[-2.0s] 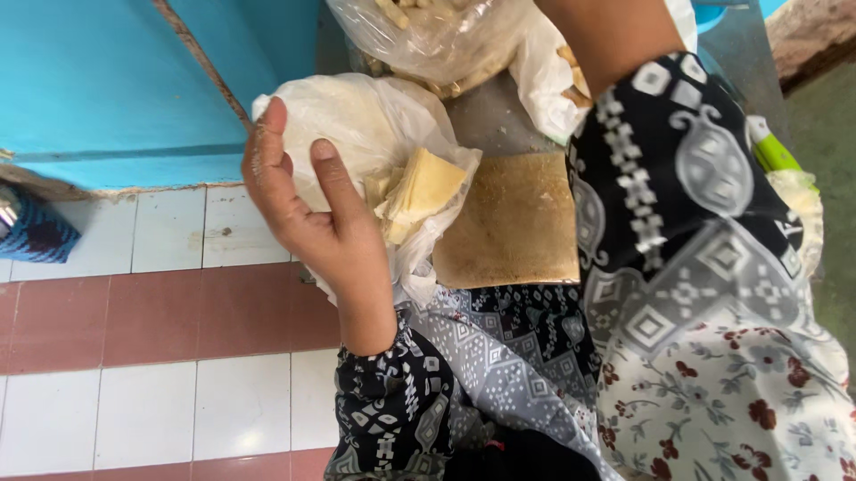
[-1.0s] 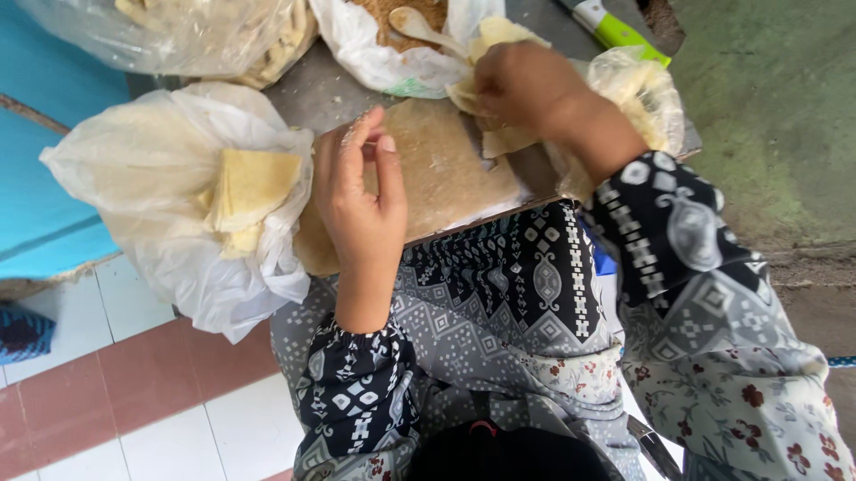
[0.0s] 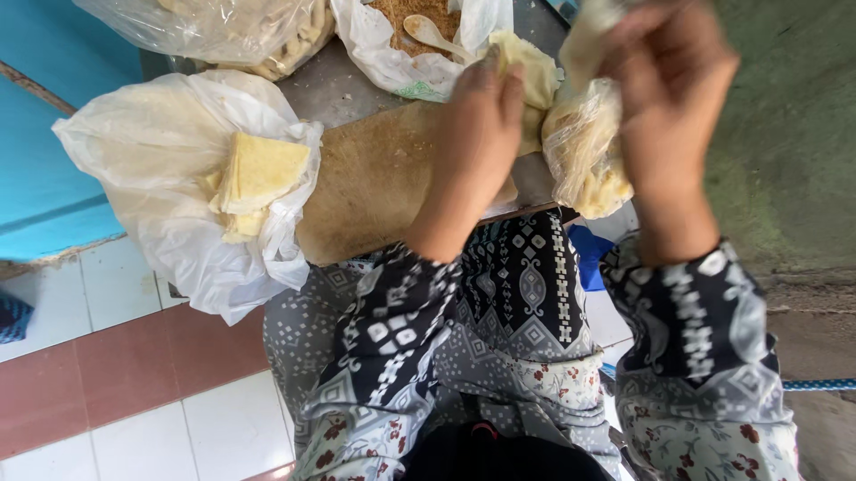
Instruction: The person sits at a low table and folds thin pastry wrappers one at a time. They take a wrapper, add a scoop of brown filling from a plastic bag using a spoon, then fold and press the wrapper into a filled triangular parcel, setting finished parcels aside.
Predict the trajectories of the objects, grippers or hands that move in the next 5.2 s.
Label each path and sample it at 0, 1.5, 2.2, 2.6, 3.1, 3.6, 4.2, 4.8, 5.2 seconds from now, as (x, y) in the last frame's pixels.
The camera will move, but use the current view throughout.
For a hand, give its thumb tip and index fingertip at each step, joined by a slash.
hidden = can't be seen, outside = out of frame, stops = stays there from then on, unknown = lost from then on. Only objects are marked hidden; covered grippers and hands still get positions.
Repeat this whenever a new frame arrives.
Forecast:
white plastic spoon: (436, 39) (436, 39) (436, 39) (436, 39) (436, 39) (437, 25) (451, 13) (458, 33) (430, 171)
thin pastry wrapper: (588, 37) (393, 187) (396, 185) (395, 178) (383, 183) (391, 175) (390, 173) (388, 174) (379, 170)
left hand: (513, 74)/(495, 74) (376, 202)/(364, 178) (375, 200)/(362, 176) (367, 196)/(355, 175) (361, 191)/(353, 186) (363, 192)/(357, 189) (362, 189)/(356, 187) (360, 187)/(356, 182) (360, 184)/(355, 178)
right hand: (599, 49)/(602, 47) (624, 238)/(602, 209) (638, 231)/(613, 197) (531, 210)/(494, 189) (423, 178)/(372, 144) (471, 44)/(474, 3) (473, 13)/outside (487, 25)/outside (465, 169)/(480, 139)

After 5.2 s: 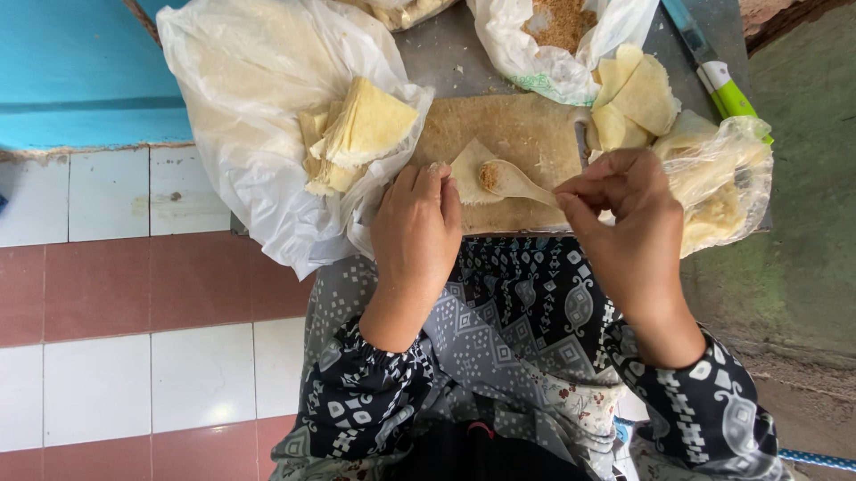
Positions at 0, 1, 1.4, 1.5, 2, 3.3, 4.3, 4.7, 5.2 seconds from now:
white plastic spoon: (519, 186) (563, 68) stops
left hand: (449, 181)/(445, 174) (466, 191)/(465, 177) (462, 195)/(463, 183) (462, 197)/(463, 184) (465, 196)/(449, 170) (462, 203)/(458, 177) (461, 183)/(451, 176) (461, 190)/(455, 183) (462, 190)/(460, 178)
right hand: (565, 195)/(593, 171) (536, 147)/(560, 67) (512, 167)/(535, 78) (497, 169)/(524, 74) (471, 184)/(496, 74) (486, 190)/(536, 105) (477, 190)/(515, 101) (474, 192)/(484, 121) (478, 173)/(489, 99)

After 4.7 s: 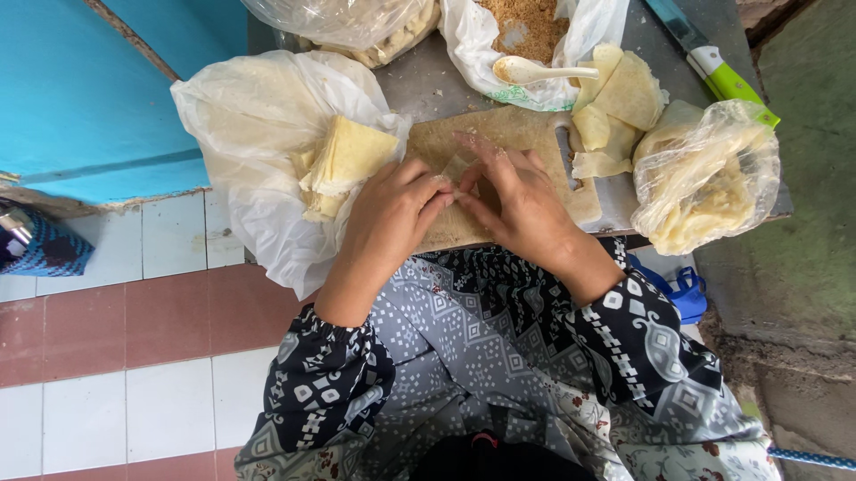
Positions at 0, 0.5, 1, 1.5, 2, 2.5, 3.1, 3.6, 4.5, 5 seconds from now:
left hand: (449, 199)/(443, 192) (450, 199)/(447, 187) (447, 191)/(444, 157) (451, 179)/(452, 141) (446, 182)/(442, 129) (418, 133)/(390, 66) (125, 152)/(41, 147) (141, 169)/(54, 150) (511, 153)/(531, 132) (507, 178)/(519, 146)
right hand: (465, 199)/(461, 131) (469, 181)/(471, 109) (464, 187)/(461, 122) (464, 186)/(462, 115) (461, 181)/(463, 118) (463, 181)/(453, 113) (438, 3)/outside outside (617, 67)/outside (532, 164)/(572, 60)

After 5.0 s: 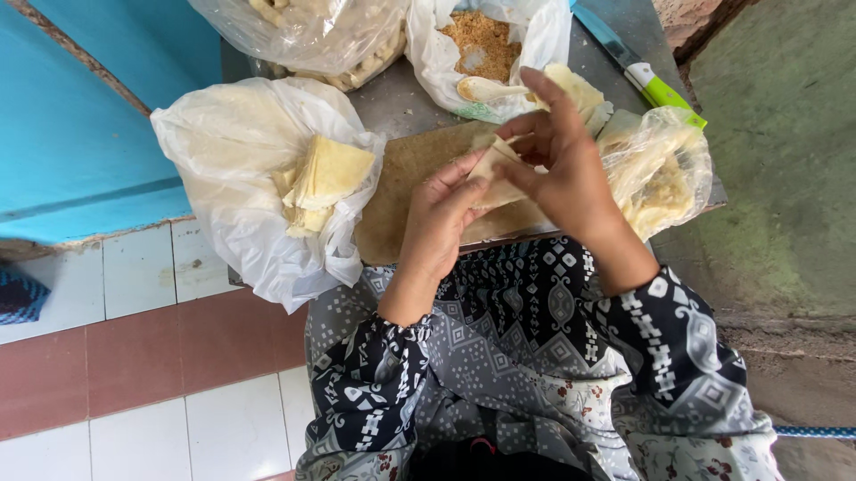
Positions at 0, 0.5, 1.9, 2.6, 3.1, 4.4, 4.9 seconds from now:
white plastic spoon: (495, 91) (495, 91) (495, 91) (495, 91) (495, 91) (522, 66) (504, 80)
thin pastry wrapper: (498, 176) (495, 199) (472, 212) (452, 207) (420, 206) (443, 177) (443, 177)
left hand: (479, 182)/(487, 154) (477, 190)/(474, 174) (426, 211)/(413, 178) (424, 205)/(423, 204) (416, 205)/(407, 204) (455, 163)/(449, 158) (421, 197)/(411, 182)
right hand: (501, 167)/(527, 76) (562, 121)/(566, 42) (642, 234)/(652, 226) (519, 211)/(481, 190) (490, 209)/(440, 176) (525, 83)/(533, 41) (537, 67)/(552, 22)

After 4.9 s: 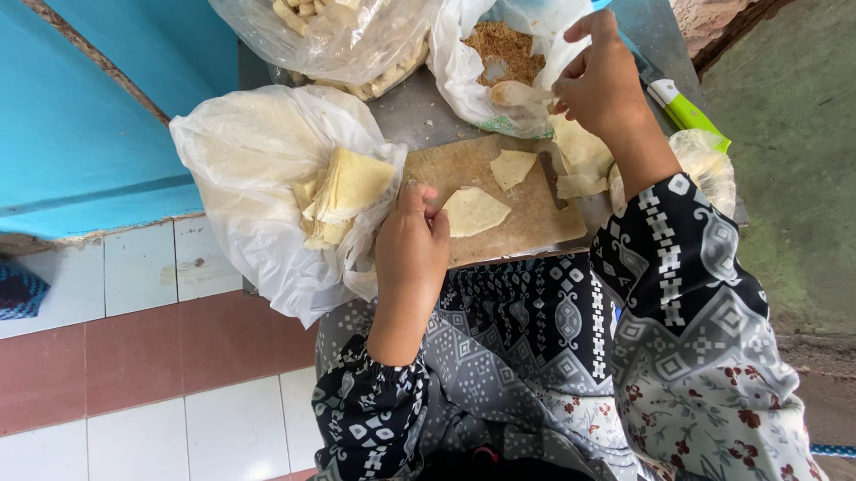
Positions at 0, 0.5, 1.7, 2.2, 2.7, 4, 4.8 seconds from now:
white plastic spoon: (524, 95) (507, 58) (488, 213) (503, 227) (505, 107) stops
thin pastry wrapper: (475, 211) (475, 211) (454, 214) (454, 213) (476, 212) (467, 213) (482, 211)
left hand: (440, 213)/(431, 198) (440, 215)/(431, 195) (444, 220)/(438, 192) (448, 213)/(439, 188) (464, 227)/(455, 204) (463, 225)/(455, 215) (468, 231)/(465, 217)
right hand: (560, 84)/(578, 39) (526, 39)/(543, 10) (517, 259)/(514, 246) (495, 255)/(504, 258) (508, 195)/(518, 125) (487, 218)/(499, 152) (480, 216)/(495, 158)

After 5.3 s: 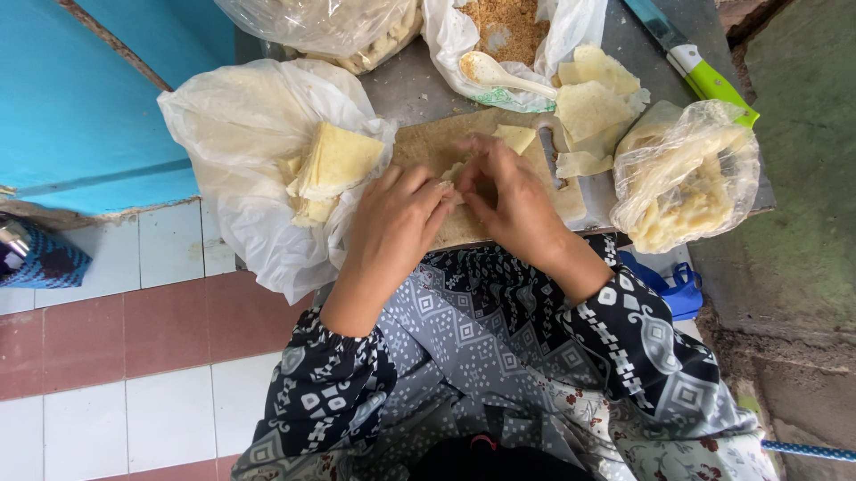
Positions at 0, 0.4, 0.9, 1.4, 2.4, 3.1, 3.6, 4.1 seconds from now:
thin pastry wrapper: (453, 183) (452, 204) (449, 205) (447, 203) (441, 200) (443, 183) (388, 51) hidden
left hand: (450, 209)/(445, 197) (442, 213)/(434, 210) (444, 225)/(441, 211) (438, 208)/(427, 199) (431, 195)/(433, 169) (430, 202)/(433, 143) (198, 131)/(96, 113) (189, 148)/(120, 128)
right hand: (469, 196)/(465, 140) (465, 209)/(465, 162) (468, 200)/(467, 152) (460, 211)/(456, 163) (458, 204)/(457, 158) (462, 195)/(457, 135) (415, 68)/outside outside

